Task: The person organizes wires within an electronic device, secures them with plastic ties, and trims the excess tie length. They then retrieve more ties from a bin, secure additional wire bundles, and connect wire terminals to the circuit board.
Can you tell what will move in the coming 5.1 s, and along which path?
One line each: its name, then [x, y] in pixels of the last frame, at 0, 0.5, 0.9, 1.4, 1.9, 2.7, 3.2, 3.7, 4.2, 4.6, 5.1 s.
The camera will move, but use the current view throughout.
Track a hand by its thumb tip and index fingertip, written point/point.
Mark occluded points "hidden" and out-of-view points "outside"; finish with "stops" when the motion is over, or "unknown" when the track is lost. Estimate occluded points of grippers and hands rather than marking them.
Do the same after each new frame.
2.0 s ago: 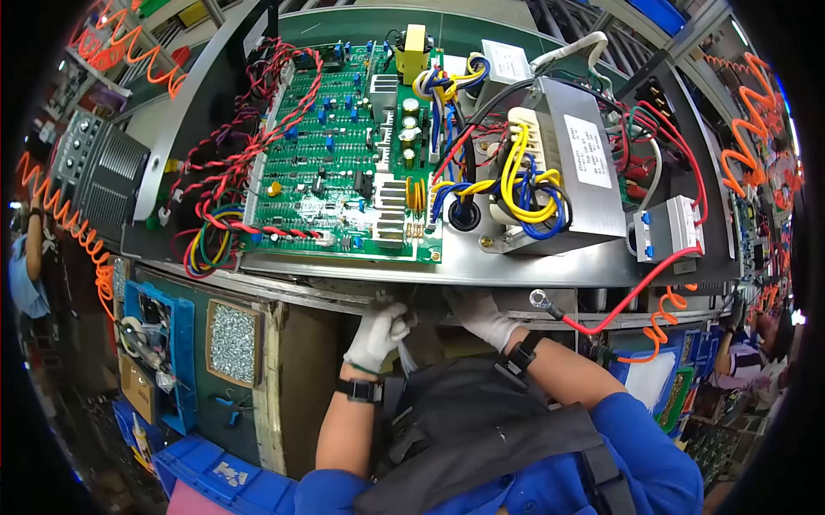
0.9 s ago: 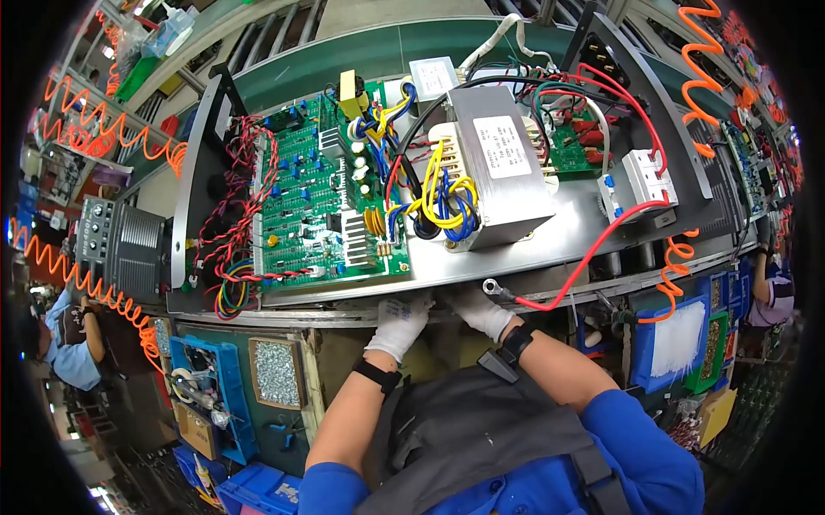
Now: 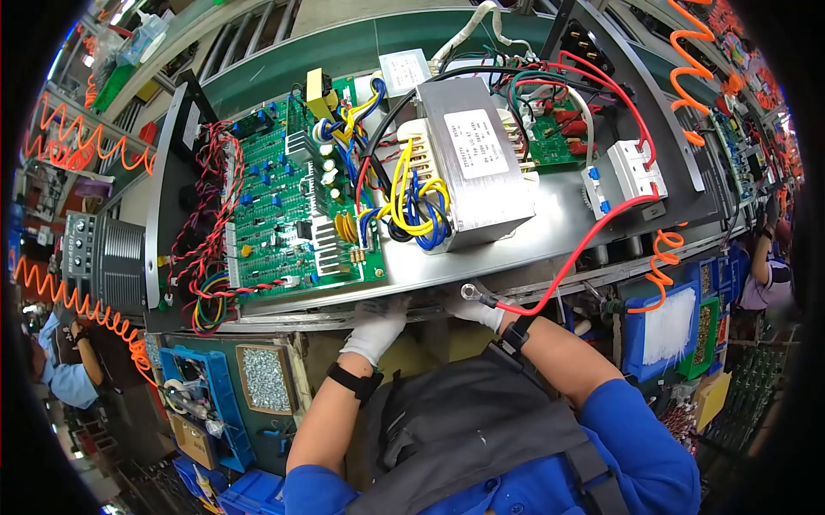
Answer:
left hand: [407, 301]/[402, 295] [415, 304]/[408, 292] [409, 298]/[398, 290] [420, 297]/[414, 294] [443, 336]/[438, 342] [421, 324]/[415, 322] [425, 294]/[418, 295] [426, 290]/[421, 296] [425, 292]/[419, 289] [405, 299]/[409, 279] [404, 298]/[398, 301]
right hand: [435, 303]/[426, 280] [429, 300]/[425, 281] [433, 318]/[420, 305] [437, 295]/[436, 299] [428, 330]/[424, 326] [467, 308]/[456, 293] [470, 302]/[453, 293] [463, 290]/[449, 286] [439, 291]/[434, 278] [431, 283]/[431, 273] [429, 288]/[430, 277]

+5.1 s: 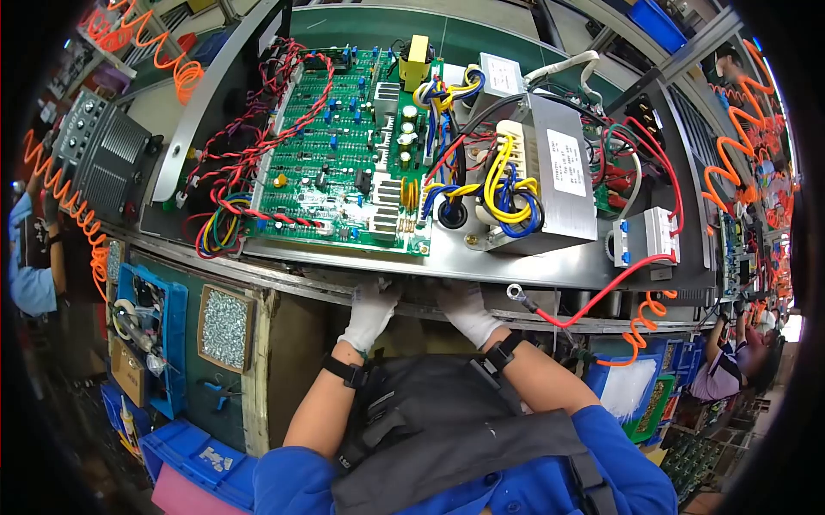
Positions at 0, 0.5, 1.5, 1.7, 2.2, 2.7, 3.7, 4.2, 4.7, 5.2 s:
bunch of white cable ties: hidden hidden hidden hidden hidden hidden hidden hidden [411, 362] [673, 202]
left hand: [399, 287]/[392, 288] [411, 284]/[404, 289] [407, 286]/[401, 285] [406, 285]/[399, 281] [409, 294]/[401, 289] [413, 292]/[409, 292] [397, 307]/[406, 291] [371, 321]/[363, 322] [419, 388]/[426, 396] [688, 155]/[649, 137]
right hand: [428, 285]/[431, 275] [429, 296]/[435, 278] [434, 300]/[435, 282] [444, 298]/[444, 275] [441, 300]/[431, 284] [430, 297]/[425, 276] [421, 298]/[422, 278] [416, 328]/[420, 309] [437, 409]/[444, 375] [760, 256]/[767, 251]

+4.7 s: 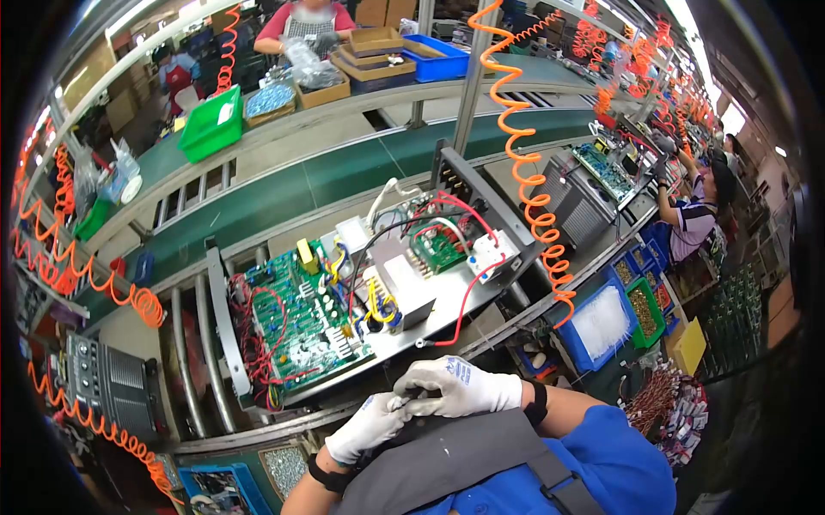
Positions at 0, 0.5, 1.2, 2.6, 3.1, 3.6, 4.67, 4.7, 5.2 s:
bunch of white cable ties: [398, 403] [390, 309] [408, 249] hidden [442, 254] [459, 264] [447, 269] [447, 267] [459, 253]
white cable tie: hidden [490, 264] hidden hidden [434, 230] hidden hidden hidden hidden
left hand: [411, 412]/[418, 414] [402, 278]/[397, 270] [415, 236]/[415, 233] [417, 236]/[411, 232] [431, 240]/[423, 231] [458, 258]/[440, 255] [448, 258]/[431, 256] [447, 255]/[432, 255] [438, 237]/[441, 243]
right hand: [409, 408]/[404, 394] [526, 228]/[529, 222] [458, 198]/[450, 203] [442, 217]/[431, 228] [430, 222]/[422, 222] [426, 196]/[410, 205] [424, 211]/[407, 232] [424, 212]/[407, 233] [427, 213]/[421, 214]

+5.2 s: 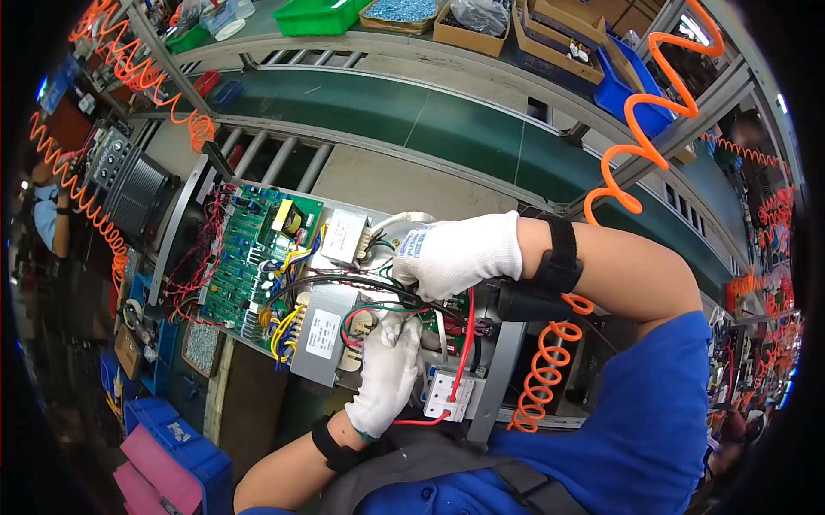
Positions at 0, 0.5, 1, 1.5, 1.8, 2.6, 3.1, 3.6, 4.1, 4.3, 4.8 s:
bunch of white cable ties: [416, 362] [418, 359] [408, 348] [398, 386] [410, 372] [387, 396] [398, 387] [400, 380] [399, 368] [402, 369] [424, 347]
white cable tie: hidden hidden hidden [417, 372] [414, 372] [408, 374] [410, 362] [412, 350] [414, 339] [419, 338] [426, 322]
black cable bundle: [380, 283] [381, 291] [388, 278] [375, 272] [372, 275] [373, 274] [360, 278] [372, 277] stops
left hand: [418, 324]/[411, 333] [405, 344]/[408, 318] [424, 334]/[420, 327] [416, 380]/[405, 374] [430, 364]/[426, 352] [404, 385]/[400, 377] [399, 377]/[400, 361] [406, 367]/[406, 354] [409, 354]/[405, 339] [412, 353]/[408, 337] [427, 339]/[426, 324]
right hand: [425, 292]/[422, 283] [437, 304]/[437, 293] [443, 291]/[440, 283] [458, 299]/[450, 293] [461, 307]/[462, 301] [448, 287]/[434, 283] [447, 309]/[457, 297] [437, 292]/[422, 288] [428, 295]/[415, 282] [433, 295]/[421, 285] [445, 295]/[442, 280]

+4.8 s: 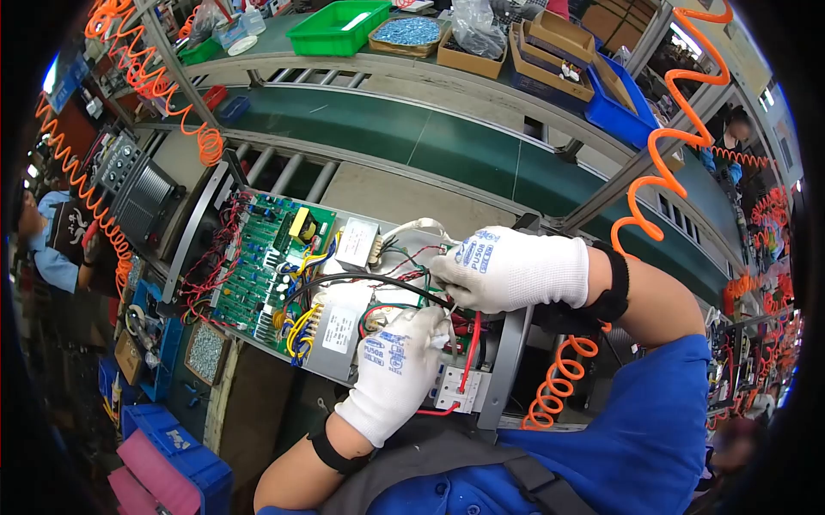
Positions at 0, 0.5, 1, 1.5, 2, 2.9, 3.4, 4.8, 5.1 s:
bunch of white cable ties: [436, 339] [430, 332] [426, 331] hidden hidden hidden [411, 204] [401, 234] [348, 254]
white cable tie: [438, 318] [446, 301] [446, 308] [451, 274] [447, 289] [440, 268] hidden hidden [463, 258]
black cable bundle: [385, 279] [404, 280] [404, 287] hidden hidden hidden [378, 258] stops
left hand: [438, 331]/[436, 318] [439, 323]/[432, 321] [432, 323]/[431, 316] [420, 308]/[427, 279] [416, 293]/[423, 285] [403, 309]/[409, 292] [435, 214]/[440, 200] [398, 237]/[385, 233] [342, 249]/[352, 259]
right hand: [454, 291]/[450, 278] [460, 296]/[448, 290] [460, 308]/[444, 306] [471, 272]/[467, 266] [468, 281]/[467, 275] [461, 264]/[443, 251] [432, 212]/[440, 177] [377, 278]/[394, 259] [409, 280]/[426, 261]

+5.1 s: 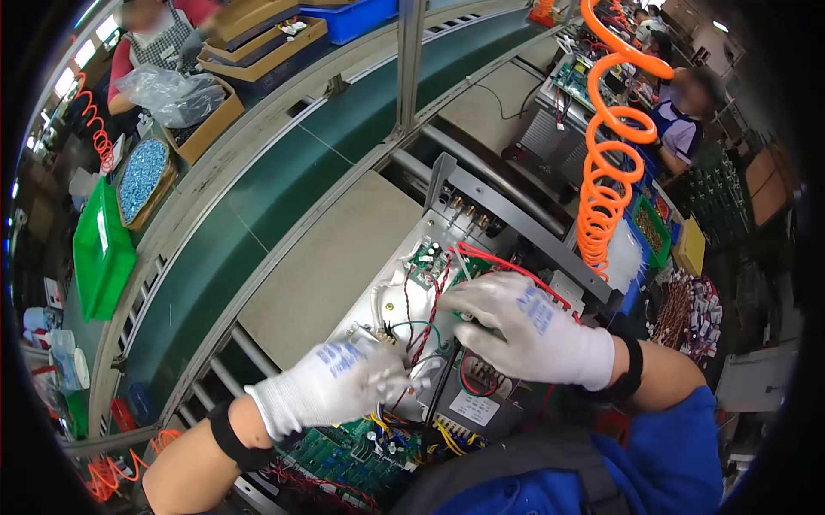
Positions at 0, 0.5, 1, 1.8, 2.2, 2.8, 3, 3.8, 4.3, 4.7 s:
bunch of white cable ties: [393, 379] [406, 364] [378, 313] hidden hidden [407, 270] [401, 270] [415, 281] [418, 285] [426, 310]
white sleeved cable: [379, 295] [379, 295] [399, 273] [387, 278] [441, 315] [441, 303] [451, 301] [455, 296] [447, 298] [446, 296]
left hand: [385, 384]/[399, 375] [410, 375]/[405, 374] [377, 312]/[387, 300] [369, 291]/[371, 287] [420, 302]/[413, 306] [427, 290]/[427, 282] [444, 297]/[448, 298] [438, 294]/[438, 301] [438, 297]/[441, 301] [440, 318]/[423, 301]
right hand: [463, 328]/[447, 302] [444, 368]/[432, 356] [467, 289]/[454, 274] [450, 340]/[435, 328] [466, 306]/[459, 293] [459, 302]/[453, 292] [467, 300]/[461, 292] [470, 297]/[466, 293] [467, 301]/[468, 299] [471, 299]/[469, 302]

